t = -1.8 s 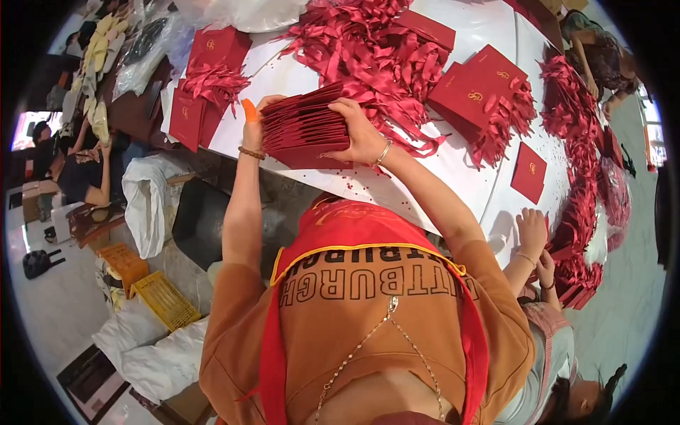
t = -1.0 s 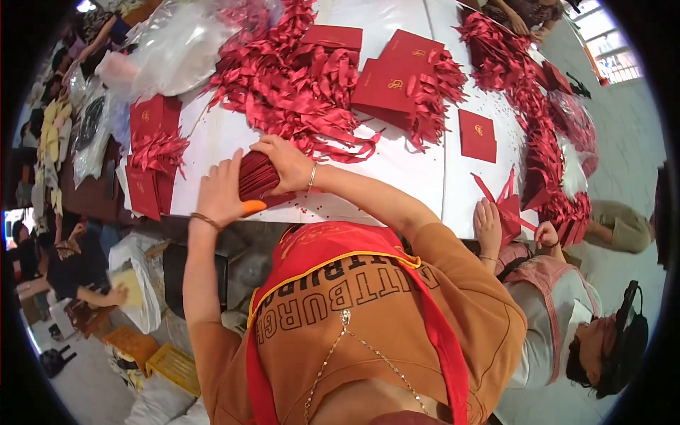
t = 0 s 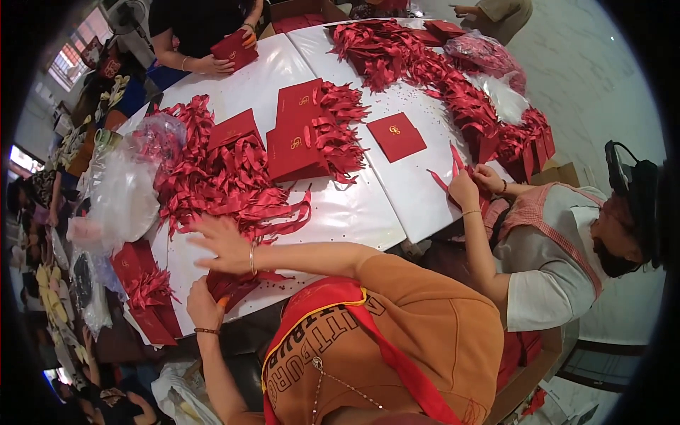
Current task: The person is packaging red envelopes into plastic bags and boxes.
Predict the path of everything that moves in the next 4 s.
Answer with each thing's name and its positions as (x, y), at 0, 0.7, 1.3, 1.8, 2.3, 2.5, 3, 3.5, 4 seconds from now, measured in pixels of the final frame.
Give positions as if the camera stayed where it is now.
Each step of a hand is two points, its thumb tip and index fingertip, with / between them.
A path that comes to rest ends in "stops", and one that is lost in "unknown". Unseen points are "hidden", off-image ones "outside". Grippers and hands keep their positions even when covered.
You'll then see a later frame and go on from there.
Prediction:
left hand: (225, 294)/(206, 278) (224, 300)/(200, 273) (176, 313)/(187, 281) (188, 294)/(203, 280) (236, 291)/(220, 276) (227, 290)/(213, 275) (225, 289)/(210, 276) (227, 290)/(213, 279) (232, 286)/(219, 274)
right hand: (201, 267)/(192, 239) (236, 293)/(215, 265) (244, 296)/(218, 259) (244, 289)/(228, 263) (264, 281)/(224, 255) (256, 279)/(216, 255) (244, 263)/(241, 258) (243, 266)/(240, 261) (261, 284)/(227, 248)

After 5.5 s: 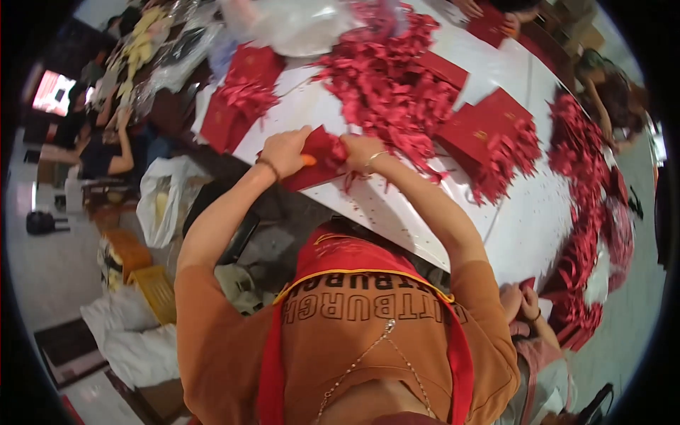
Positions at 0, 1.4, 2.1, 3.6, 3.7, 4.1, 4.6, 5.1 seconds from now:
stack of red paper gift bags with ribbon handles: (313, 159) (294, 142) (276, 147) (297, 101) (297, 100) (324, 77) (275, 66) (276, 71)
stack of red paper gift bags with ribbon handles: (227, 120) (227, 120) (242, 128) (243, 131) (241, 131) (227, 136) (235, 112) (228, 100)
left hand: (312, 160)/(305, 137) (295, 125)/(287, 117) (235, 123)/(227, 105) (271, 120)/(270, 106) (270, 120)/(269, 106) (225, 121)/(231, 112) (234, 99)/(239, 94) (229, 88)/(232, 80)
right hand: (343, 172)/(345, 146) (316, 128)/(320, 121) (297, 135)/(296, 130) unknown

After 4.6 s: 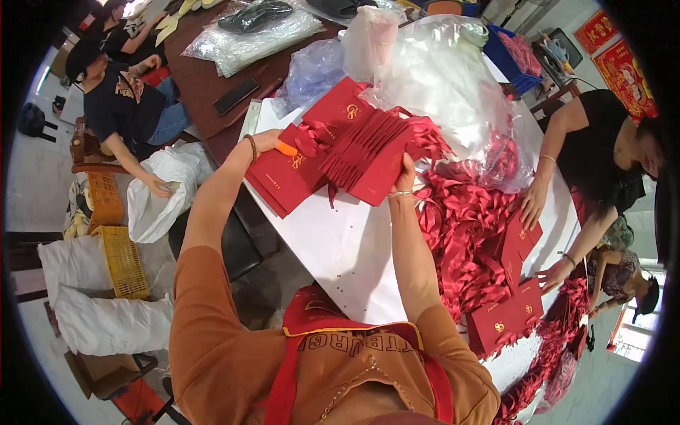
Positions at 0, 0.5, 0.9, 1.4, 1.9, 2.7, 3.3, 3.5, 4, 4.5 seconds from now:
stack of red paper gift bags with ribbon handles: (370, 154) (368, 161) (366, 209) (360, 224) (326, 202) (391, 170) (399, 163) (395, 165) (394, 171) (394, 171)
stack of red paper gift bags with ribbon handles: (289, 168) (287, 149) (289, 150) (283, 144) stops
stack of red paper gift bags with ribbon handles: (493, 328) (493, 328) (493, 328) (493, 328) (493, 328) (493, 328) (493, 328) (493, 328) (496, 321) (484, 312)
left hand: (294, 150)/(302, 141) (294, 133)/(300, 118) (291, 129)/(303, 99) (350, 202)/(346, 154) (310, 181)/(320, 167) (397, 151)/(395, 147) (390, 168)/(397, 151) (385, 164)/(390, 146) (480, 311)/(482, 298) (477, 296)/(472, 273)
right hand: (408, 157)/(396, 145) (404, 164)/(391, 153) (397, 206)/(387, 200) (381, 218)/(391, 204) (393, 186)/(395, 167) (410, 192)/(419, 182) (390, 182)/(411, 165) (427, 220)/(441, 203) (504, 325)/(513, 336) (490, 323)/(488, 315)

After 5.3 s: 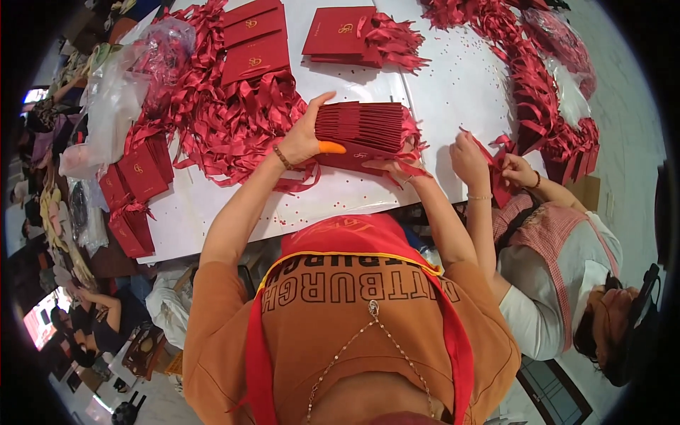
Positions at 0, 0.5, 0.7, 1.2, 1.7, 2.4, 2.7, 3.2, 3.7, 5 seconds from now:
stack of red paper gift bags with ribbon handles: (361, 133) (379, 147) (378, 148) (381, 155) (223, 238) (164, 226) (167, 222) (161, 229) (157, 231) (153, 234)
left hand: (343, 153)/(336, 97) (359, 158)/(366, 128) (358, 157)/(363, 134) (368, 157)/(371, 141) (224, 235)/(207, 200) (161, 227)/(159, 218) (161, 224)/(147, 219) (161, 223)/(135, 208) (160, 227)/(145, 205) (202, 111)/(206, 92)
right hand: (369, 168)/(372, 142) (399, 170)/(402, 143) (432, 160)/(452, 132) (379, 165)/(389, 131) (229, 218)/(216, 170) (169, 217)/(178, 217) (176, 213)/(191, 201) (168, 216)/(185, 211) (154, 159)/(149, 151) (337, 77)/(341, 75)

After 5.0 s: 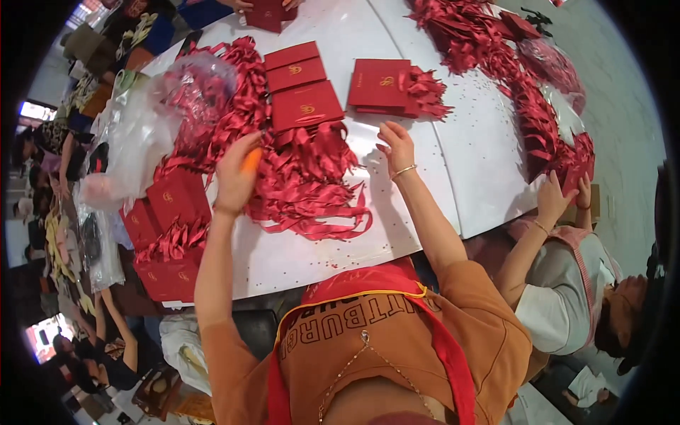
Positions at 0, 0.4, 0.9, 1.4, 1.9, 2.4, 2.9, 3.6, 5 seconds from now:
stack of red paper gift bags with ribbon handles: (382, 86) (375, 88) (392, 98) (432, 150) (434, 169) (428, 171) (431, 176) (441, 182) (428, 184)
left hand: (256, 153)/(259, 134) (373, 80)/(374, 46) (392, 92)/(384, 82) (427, 159)/(425, 134) (430, 177)/(434, 140) (379, 136)/(405, 129) (435, 175)/(429, 149) (429, 184)/(435, 168) (422, 181)/(426, 169)
right hand: (379, 126)/(380, 123) (382, 101)/(392, 100) (401, 104)/(402, 96) (416, 221)/(412, 191) (439, 178)/(453, 130) (431, 185)/(452, 136) (434, 181)/(454, 146) (434, 186)/(449, 155) (433, 182)/(440, 174)

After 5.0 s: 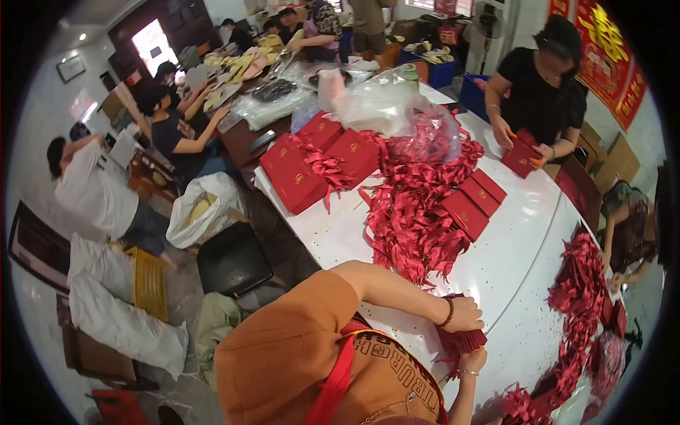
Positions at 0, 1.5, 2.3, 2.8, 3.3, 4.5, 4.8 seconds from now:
stack of red paper gift bags with ribbon handles: (461, 336) (430, 344) (428, 331) (414, 304) (324, 260) (348, 213) (390, 171)
left hand: (463, 326)/(474, 323) (429, 337)/(445, 325) (423, 324)/(435, 311) (405, 297)/(417, 274) (312, 263)/(311, 243) (337, 214)/(347, 201) (379, 166)/(384, 160)
right hand: (463, 343)/(471, 345) (439, 343)/(447, 334) (470, 313)/(469, 309) (449, 281)/(453, 272) (368, 214)/(361, 204) (409, 187)/(409, 177) (407, 197)/(406, 180)

